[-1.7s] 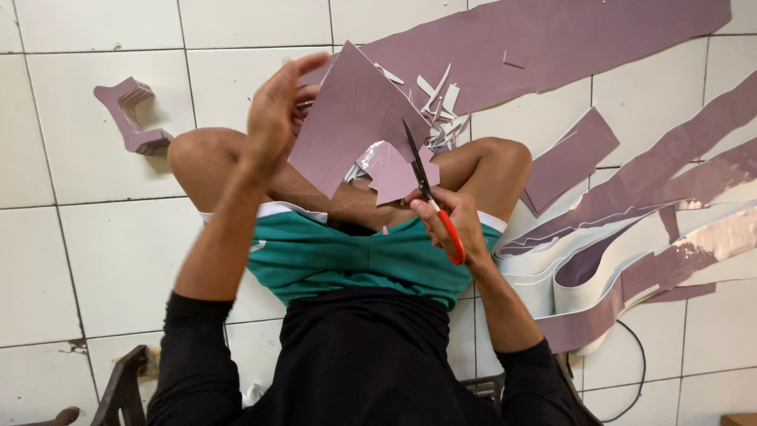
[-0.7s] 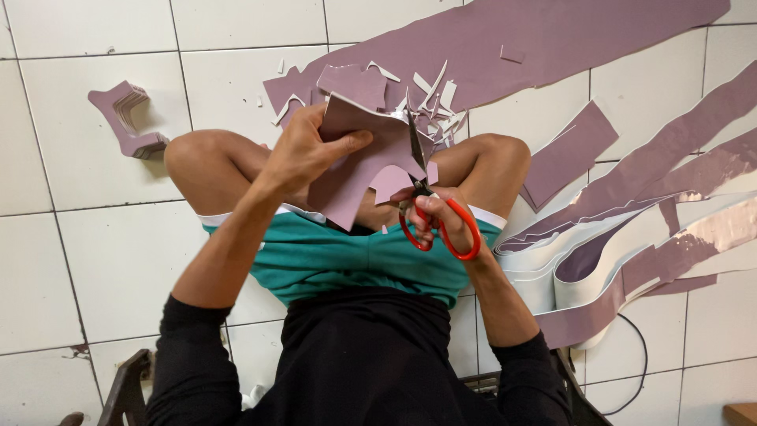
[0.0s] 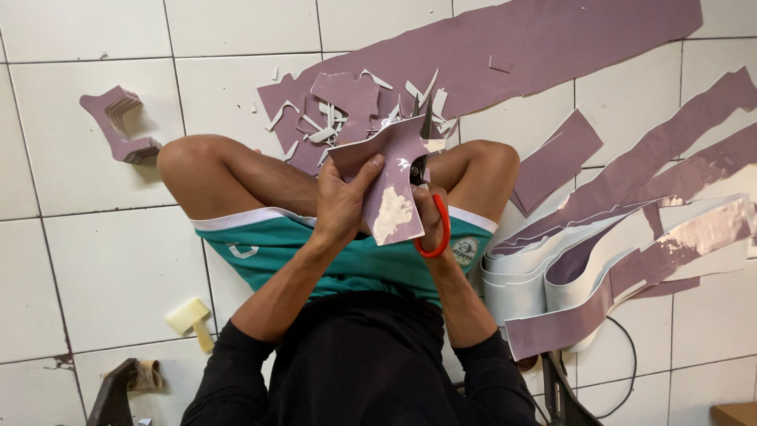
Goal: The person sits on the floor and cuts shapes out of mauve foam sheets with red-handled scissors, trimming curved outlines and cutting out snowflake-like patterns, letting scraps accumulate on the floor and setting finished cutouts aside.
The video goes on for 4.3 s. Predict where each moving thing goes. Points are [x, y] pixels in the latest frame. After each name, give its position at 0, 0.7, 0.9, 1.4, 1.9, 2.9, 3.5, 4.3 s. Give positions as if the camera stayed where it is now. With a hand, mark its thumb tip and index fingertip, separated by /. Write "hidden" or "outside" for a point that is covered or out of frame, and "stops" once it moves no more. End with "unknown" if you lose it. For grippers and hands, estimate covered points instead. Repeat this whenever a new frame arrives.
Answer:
red-handled scissors: [421, 180] [463, 158] [430, 158] [397, 182] [402, 185] [415, 183] [415, 187] [424, 167]
mauve foam piece: [386, 172] [394, 121] [380, 88] [376, 69] [381, 70] [397, 102] [386, 116] [393, 120]
left hand: [378, 160]/[378, 149] [392, 151]/[379, 140] [383, 135]/[372, 111] [369, 128]/[356, 75] [373, 133]/[362, 79] [385, 145]/[347, 75] [357, 104]/[348, 81] [365, 145]/[353, 128]
right hand: [415, 187]/[397, 199] [420, 154]/[438, 146] [401, 164]/[412, 151] [388, 187]/[381, 177] [389, 187]/[384, 192] [400, 188]/[388, 189] [410, 196]/[387, 197] [420, 180]/[402, 184]

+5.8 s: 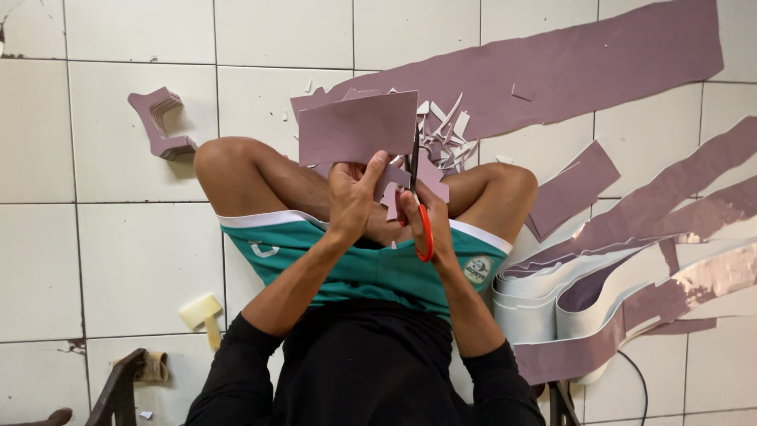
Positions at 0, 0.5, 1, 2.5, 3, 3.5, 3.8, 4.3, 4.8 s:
red-handled scissors: [415, 189] [417, 193] [426, 200] [409, 211] [416, 210] [424, 204] [429, 202] [431, 192] [437, 189]
mauve foam piece: [361, 136] [369, 144] [360, 136] [385, 120] [400, 143] [392, 153] [393, 159] [413, 165] [421, 166]
left hand: [380, 154]/[389, 154] [384, 169]/[389, 179] [370, 176]/[369, 171] [370, 146]/[371, 116] [386, 169]/[387, 148] [375, 156]/[365, 137] [373, 143]/[369, 126] [382, 180]/[366, 178] [386, 178]/[371, 175]
right hand: [406, 190]/[395, 193] [411, 196]/[401, 205] [422, 201]/[412, 217] [396, 216]/[393, 219] [408, 215]/[392, 210] [422, 216]/[414, 231] [427, 211]/[411, 223] [424, 199]/[414, 214] [433, 193]/[421, 216]

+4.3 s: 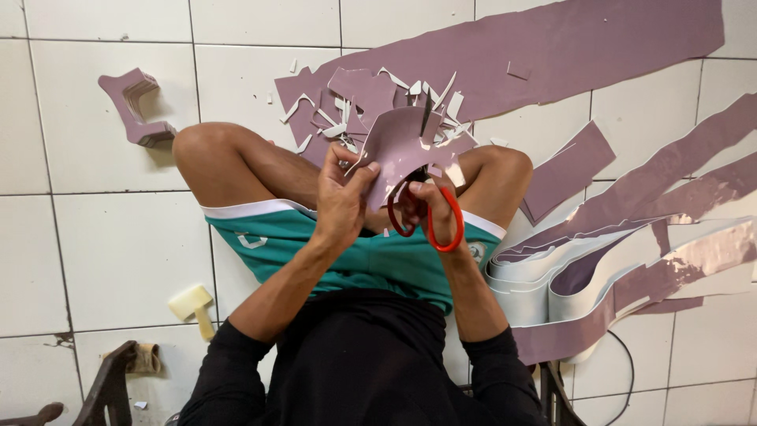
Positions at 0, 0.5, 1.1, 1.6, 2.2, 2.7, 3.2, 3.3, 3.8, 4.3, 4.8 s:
red-handled scissors: [423, 176] [430, 173] [465, 153] [410, 193] [403, 184] [407, 184] [406, 189] [406, 186] [410, 187] [409, 188] [416, 183]
mauve foam piece: [405, 148] [413, 150] [419, 105] [376, 72] [394, 82] [398, 81] [390, 90] [394, 99] [401, 116] [395, 121] [379, 132]
left hand: [373, 165]/[356, 162] [377, 163]/[361, 159] [381, 159]/[366, 131] [365, 116]/[346, 92] [378, 134]/[358, 103] [384, 133]/[363, 101] [367, 99]/[375, 58] [371, 110]/[376, 71] [378, 125]/[385, 81] [381, 127]/[380, 107] [367, 131]/[360, 103]
right hand: [417, 183]/[407, 200] [426, 178]/[413, 201] [428, 146]/[441, 132] [396, 198]/[394, 188] [389, 191]/[387, 179] [392, 187]/[393, 195] [393, 193]/[389, 194] [394, 193]/[384, 189] [397, 193]/[385, 178] [402, 198]/[392, 203] [411, 193]/[405, 210]

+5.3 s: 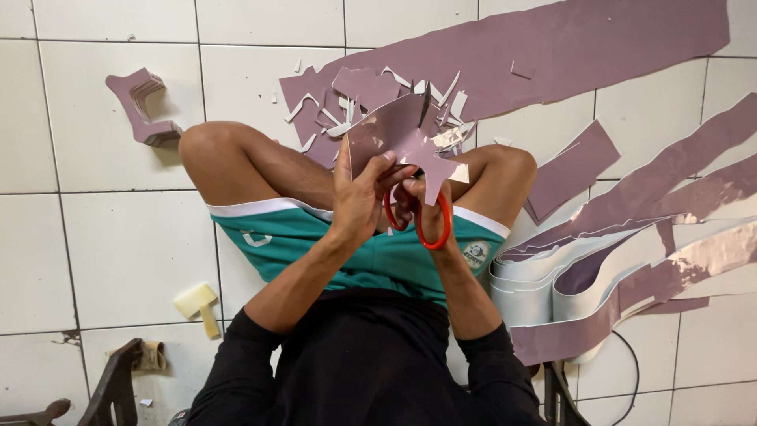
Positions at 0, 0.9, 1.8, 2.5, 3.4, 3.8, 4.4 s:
red-handled scissors: [421, 173] [469, 149] [404, 174] [408, 178] [408, 186] [410, 189] [410, 180]
mauve foam piece: [400, 140] [415, 112] [385, 82] [392, 89] [402, 124] [402, 133] [397, 127]
left hand: [386, 156]/[373, 127] [357, 119]/[349, 97] [382, 127]/[369, 98] [389, 133]/[377, 103] [376, 122]/[395, 101] [376, 125]/[394, 108] [379, 128]/[374, 113]
right hand: [413, 180]/[407, 197] [427, 143]/[441, 132] [394, 176]/[385, 166] [394, 180]/[393, 187] [397, 190]/[383, 175] [402, 197]/[382, 184] [407, 193]/[413, 214]

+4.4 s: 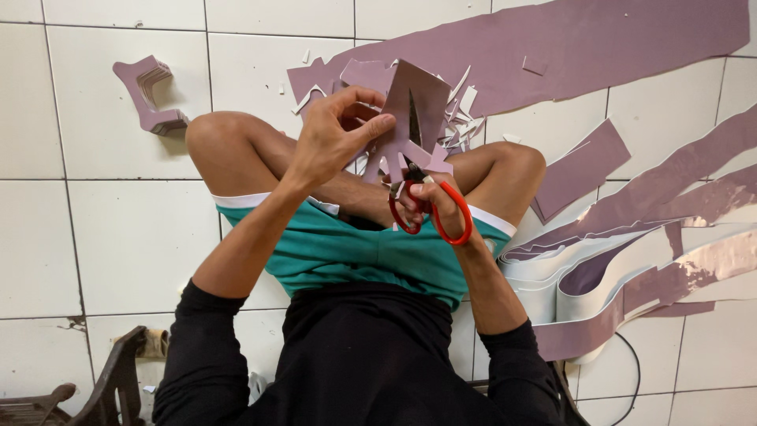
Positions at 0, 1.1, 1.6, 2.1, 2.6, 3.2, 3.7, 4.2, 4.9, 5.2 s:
red-handled scissors: [418, 175] [438, 164] [414, 179] [420, 187] [464, 146] [407, 177] [413, 170] [417, 175] [423, 175] [424, 173]
mauve foam piece: [407, 121] [378, 112] [373, 132] [378, 161] [407, 126] [371, 62] [389, 75] [396, 83] [404, 115] [401, 116]
left hand: [388, 121]/[383, 106] [375, 109]/[369, 98] [380, 125]/[375, 122] [387, 154]/[373, 154] [378, 114]/[370, 95] [379, 99]/[363, 63] [394, 118]/[382, 79] [399, 122]/[371, 69] [393, 129]/[356, 63] [390, 127]/[383, 110]
right hand: [415, 188]/[420, 210] [425, 165]/[410, 164] [402, 183]/[397, 172] [408, 189]/[402, 199] [428, 146]/[441, 136] [400, 182]/[391, 179] [401, 172]/[392, 163] [401, 177]/[399, 186] [416, 179]/[398, 170] [415, 178]/[410, 197]

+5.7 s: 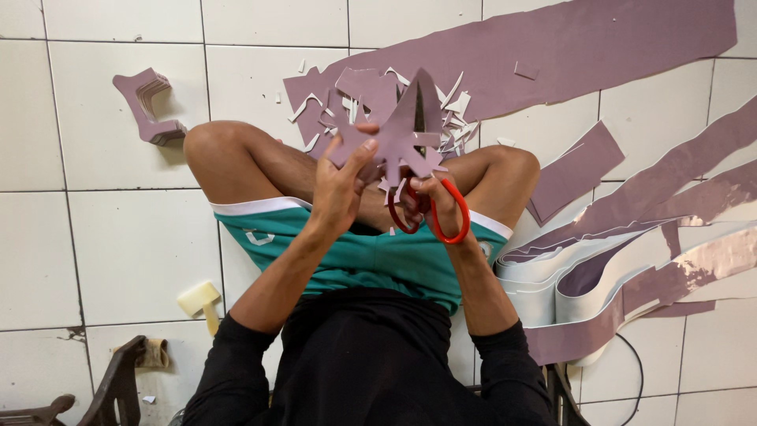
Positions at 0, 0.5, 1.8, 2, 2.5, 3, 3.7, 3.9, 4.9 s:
red-handled scissors: [421, 172] [427, 173] [452, 151] [422, 170] [407, 170] [411, 172] [415, 174] [416, 175] [425, 171]
mauve foam piece: [393, 136] [412, 149] [392, 106] [363, 66] [374, 70] [379, 75] [390, 110] [387, 114] [418, 150]
left hand: [370, 146]/[370, 132] [404, 141]/[398, 111] [405, 155]/[396, 123] [378, 110]/[364, 79] [385, 123]/[373, 87] [392, 125]/[380, 89] [383, 130]/[334, 62] [383, 132]/[348, 74] [395, 160]/[401, 158]
right hand: [420, 178]/[406, 190] [430, 174]/[408, 189] [418, 144]/[415, 141] [408, 170]/[411, 155] [397, 173]/[391, 165] [398, 174]/[399, 189] [405, 177]/[391, 167] [407, 180]/[390, 179] [431, 173]/[414, 191]

